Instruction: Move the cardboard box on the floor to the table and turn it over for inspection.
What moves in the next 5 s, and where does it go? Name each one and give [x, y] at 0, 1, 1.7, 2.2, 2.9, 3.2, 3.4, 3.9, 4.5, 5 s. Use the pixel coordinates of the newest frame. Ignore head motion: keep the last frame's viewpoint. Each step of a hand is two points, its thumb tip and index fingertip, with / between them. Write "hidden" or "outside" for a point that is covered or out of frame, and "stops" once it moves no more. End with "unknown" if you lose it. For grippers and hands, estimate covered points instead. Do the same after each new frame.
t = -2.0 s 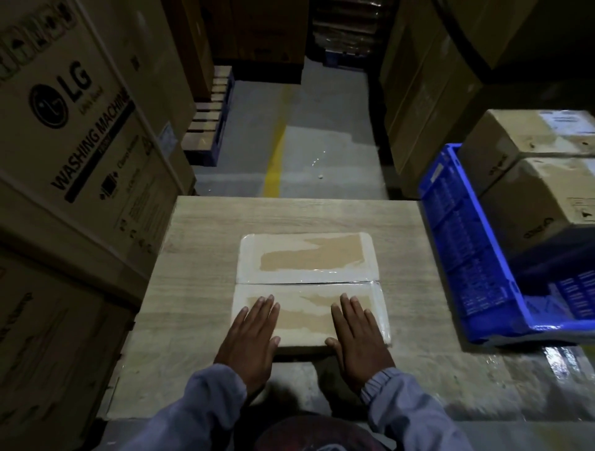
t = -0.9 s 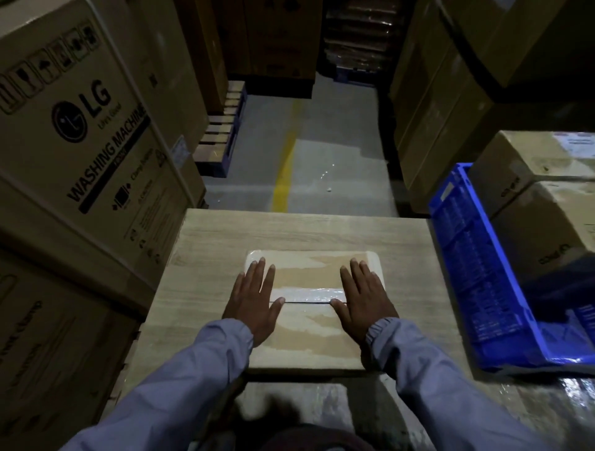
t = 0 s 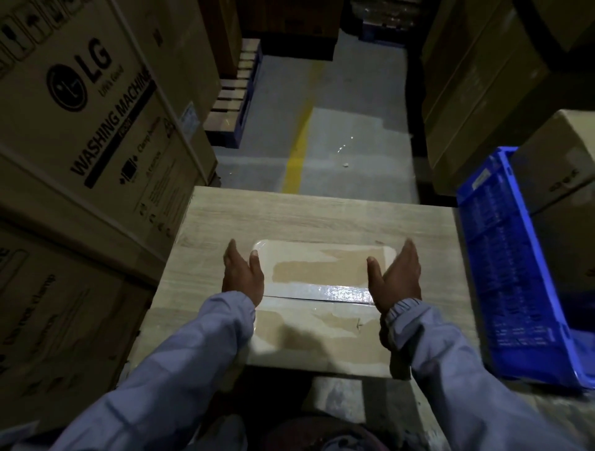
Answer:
worn PICO cardboard box with pale torn patches: [321, 308] [327, 295] [323, 313] [320, 311] [325, 305] [323, 304] [323, 304] [321, 317] [324, 325] [320, 320]
left hand: [253, 251]/[234, 241] [237, 254]/[244, 265] [273, 306]/[254, 269] [302, 324]/[292, 278] [289, 261]/[277, 232] [286, 258]/[272, 231] [263, 240]/[234, 238] [244, 246]/[255, 277] [238, 300]/[239, 298] [257, 335]/[236, 325]
right hand: [370, 262]/[407, 244] [412, 277]/[415, 283] [365, 326]/[390, 290] [341, 324]/[355, 293] [360, 270]/[380, 235] [363, 267]/[382, 236] [388, 259]/[418, 241] [403, 273]/[408, 274] [413, 333]/[417, 319] [382, 358]/[403, 343]

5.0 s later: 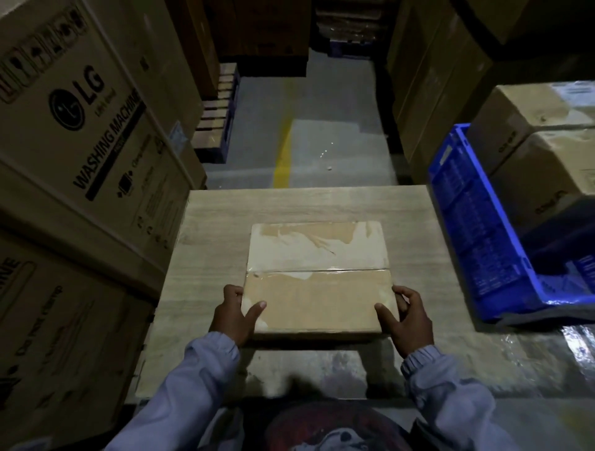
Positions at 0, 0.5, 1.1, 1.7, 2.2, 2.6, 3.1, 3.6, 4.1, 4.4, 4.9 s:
worn PICO cardboard box with pale torn patches: [318, 281] [319, 280] [317, 278] [315, 279] [315, 280] [319, 289] [320, 266] [320, 260] [322, 258] [321, 257] [316, 259]
left hand: [263, 303]/[243, 297] [293, 305]/[279, 275] [292, 289]/[279, 257] [286, 254]/[271, 226] [270, 244]/[244, 240] [261, 246]/[253, 257] [225, 226]/[242, 248] [250, 262]/[242, 258] [288, 252]/[278, 226] [275, 239]/[267, 215] [267, 235]/[256, 213]
right hand: [376, 307]/[393, 292] [345, 307]/[352, 285] [330, 302]/[347, 261] [336, 258]/[350, 231] [358, 250]/[382, 231] [371, 252]/[383, 257] [399, 236]/[390, 253] [386, 266]/[392, 248] [328, 264]/[337, 237] [332, 254]/[342, 234] [352, 245]/[361, 220]

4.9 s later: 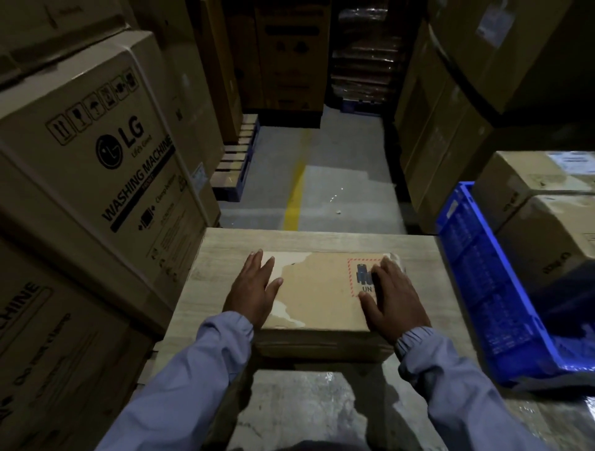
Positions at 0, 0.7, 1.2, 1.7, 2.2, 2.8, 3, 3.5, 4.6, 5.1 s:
worn PICO cardboard box with pale torn patches: [325, 304] [336, 299] [335, 288] [321, 290] [320, 294] [322, 294] [322, 294] [322, 295] [313, 293] [303, 291]
left hand: [279, 277]/[269, 255] [262, 293]/[256, 296] [290, 272]/[285, 270] [276, 265]/[281, 253] [281, 278]/[270, 244] [306, 280]/[298, 248] [307, 279]/[298, 244] [307, 269]/[295, 237] [270, 276]/[244, 256] [290, 266]/[260, 232]
right hand: [361, 293]/[370, 268] [398, 297]/[408, 262] [308, 307]/[331, 254] [353, 285]/[374, 262] [338, 287]/[356, 264] [329, 280]/[339, 247] [329, 280]/[339, 248] [343, 264]/[348, 242] [371, 275]/[374, 241] [337, 295]/[339, 268]

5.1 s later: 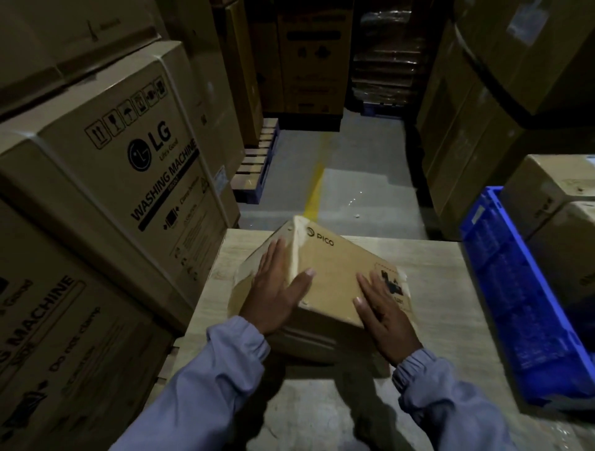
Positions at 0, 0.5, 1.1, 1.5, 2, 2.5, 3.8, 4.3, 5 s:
worn PICO cardboard box with pale torn patches: [323, 294] [342, 311] [328, 313] [329, 312] [326, 314] [329, 315] [350, 301] [329, 293] [336, 302]
left hand: [310, 268]/[281, 234] [289, 296]/[275, 262] [289, 311]/[279, 277] [293, 312]/[280, 284] [298, 302]/[284, 275] [298, 290]/[285, 265] [297, 285]/[289, 277] [281, 282]/[279, 263] [306, 305]/[304, 273]
right hand: [356, 299]/[359, 272] [377, 307]/[399, 284] [333, 319]/[350, 295] [330, 318]/[350, 293] [347, 297]/[363, 272] [367, 287]/[378, 265] [355, 302]/[342, 272] [364, 305]/[385, 273] [354, 308]/[353, 291]

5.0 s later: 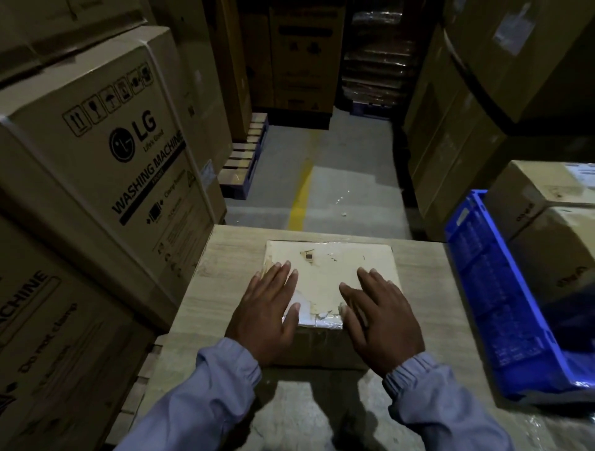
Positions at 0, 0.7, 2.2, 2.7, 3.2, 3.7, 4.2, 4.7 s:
worn PICO cardboard box with pale torn patches: [327, 301] [327, 304] [326, 313] [314, 327] [307, 332] [306, 331] [330, 328] [346, 325]
left hand: [297, 304]/[295, 272] [308, 274]/[296, 250] [274, 304]/[269, 304] [253, 349]/[250, 338] [287, 375]/[288, 405] [268, 357]/[271, 389] [271, 325]/[267, 307] [286, 310]/[289, 298]
right hand: [346, 307]/[344, 291] [346, 275]/[354, 251] [380, 329]/[388, 315] [349, 369]/[355, 345] [332, 298]/[347, 263] [332, 301]/[357, 270] [367, 337]/[398, 327] [410, 341]/[421, 335]

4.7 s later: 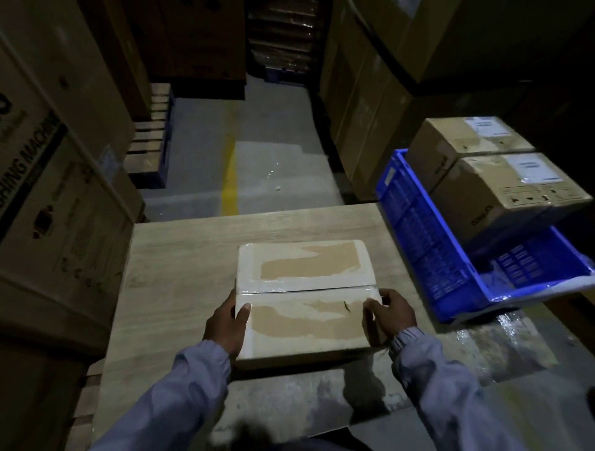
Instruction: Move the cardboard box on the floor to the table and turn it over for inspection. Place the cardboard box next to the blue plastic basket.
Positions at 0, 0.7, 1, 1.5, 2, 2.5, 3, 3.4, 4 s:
worn PICO cardboard box with pale torn patches: [308, 300] [349, 238] [355, 224] [363, 216] stops
left hand: [246, 303]/[246, 289] [309, 246]/[307, 223] [314, 233]/[312, 214] [316, 221]/[315, 201] [328, 225]/[323, 228] [336, 249]/[335, 242] [334, 323]/[316, 319] [340, 423]/[320, 415] outside
right hand: [369, 301]/[376, 293] [400, 224]/[402, 223] [390, 218]/[399, 206] [385, 216]/[393, 201] [382, 219]/[392, 208] [387, 243]/[389, 225] [392, 335]/[395, 305] [411, 407]/[408, 374] outside

